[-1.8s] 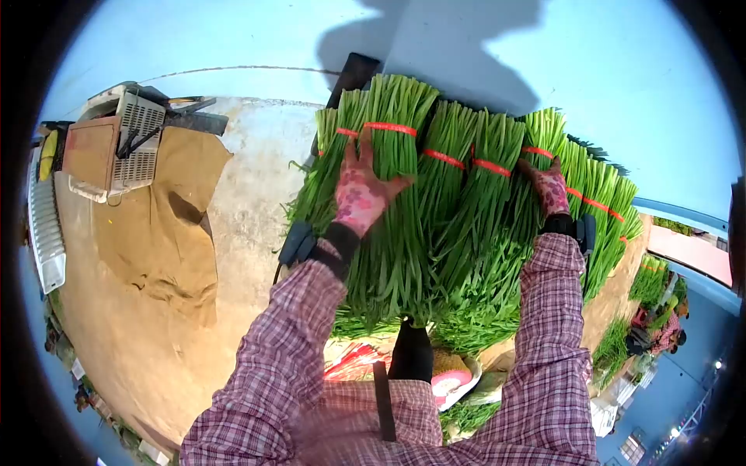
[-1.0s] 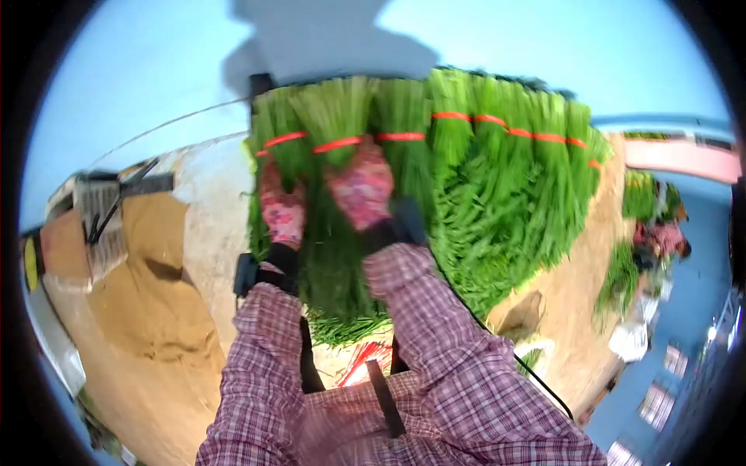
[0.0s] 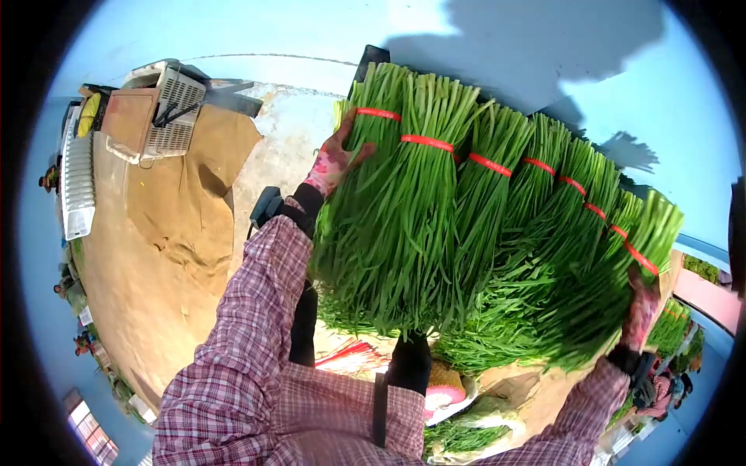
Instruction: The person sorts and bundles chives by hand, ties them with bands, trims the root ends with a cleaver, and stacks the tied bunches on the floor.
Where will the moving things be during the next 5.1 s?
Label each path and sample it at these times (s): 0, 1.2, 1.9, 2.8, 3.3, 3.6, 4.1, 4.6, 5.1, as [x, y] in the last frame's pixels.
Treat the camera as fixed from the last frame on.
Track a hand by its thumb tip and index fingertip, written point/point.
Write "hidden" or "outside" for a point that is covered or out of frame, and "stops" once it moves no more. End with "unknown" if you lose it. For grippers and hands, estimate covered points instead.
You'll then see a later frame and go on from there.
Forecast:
chive bunch with red band: [608, 285] [406, 183] [383, 176] [406, 173] stops
chive bunch with red band: hidden hidden hidden [491, 351] [523, 374] [540, 362] [478, 203] [437, 182] [437, 182]
chive bunch with knotted red band: hidden hidden hidden hidden hidden hidden hidden [576, 383] [517, 350]
left hand: [372, 147]/[354, 109] [371, 142]/[374, 113] [372, 140]/[354, 98] [402, 127]/[409, 87] [429, 140]/[436, 94] [443, 152]/[444, 102] [451, 153]/[423, 83] [432, 137]/[424, 101] [495, 150]/[503, 111]
right hand: [637, 268]/[646, 255] [388, 140]/[450, 137] [389, 132]/[452, 127] [547, 344]/[543, 343] [549, 384]/[552, 377] [584, 387]/[601, 356] [493, 188]/[526, 175] [550, 292]/[582, 279] [540, 342]/[540, 343]

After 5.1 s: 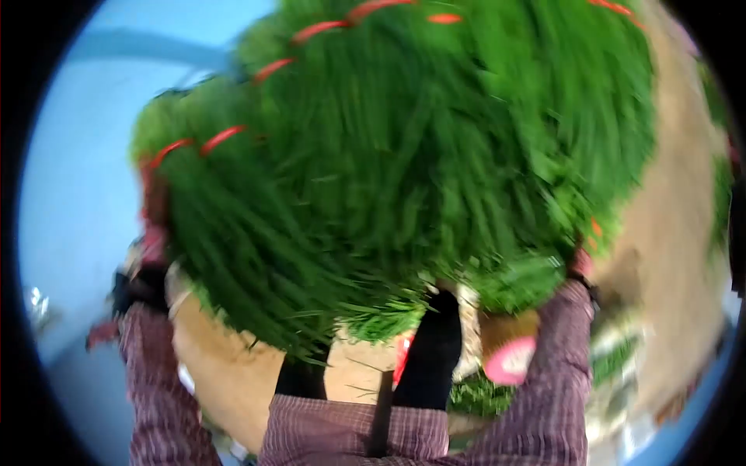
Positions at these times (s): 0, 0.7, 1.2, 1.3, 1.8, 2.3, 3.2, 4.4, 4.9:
chive bunch with knotted red band: [548, 262] [593, 321] [141, 399] [134, 382] [148, 394] [185, 177] hidden hidden [210, 98]
chive bunch with red band: hidden hidden hidden hidden hidden hidden [564, 243] [591, 256] [635, 341]
chive bunch with red band: hidden hidden hidden hidden hidden hidden [562, 266] [580, 286] [688, 318]
left hand: [148, 184]/[135, 159] [178, 167]/[154, 141] [140, 423]/[140, 356] [139, 412]/[149, 356] [158, 393]/[149, 335] [170, 218]/[132, 178] [543, 351]/[549, 331] [615, 276]/[627, 237] [656, 384]/[645, 225]
right hand: [578, 229]/[583, 227] [618, 329]/[632, 317] [178, 415]/[196, 373] [155, 392]/[170, 360] [222, 433]/[246, 385] [229, 138]/[260, 103] [587, 241]/[595, 264] [592, 285]/[589, 288] [704, 337]/[697, 284]

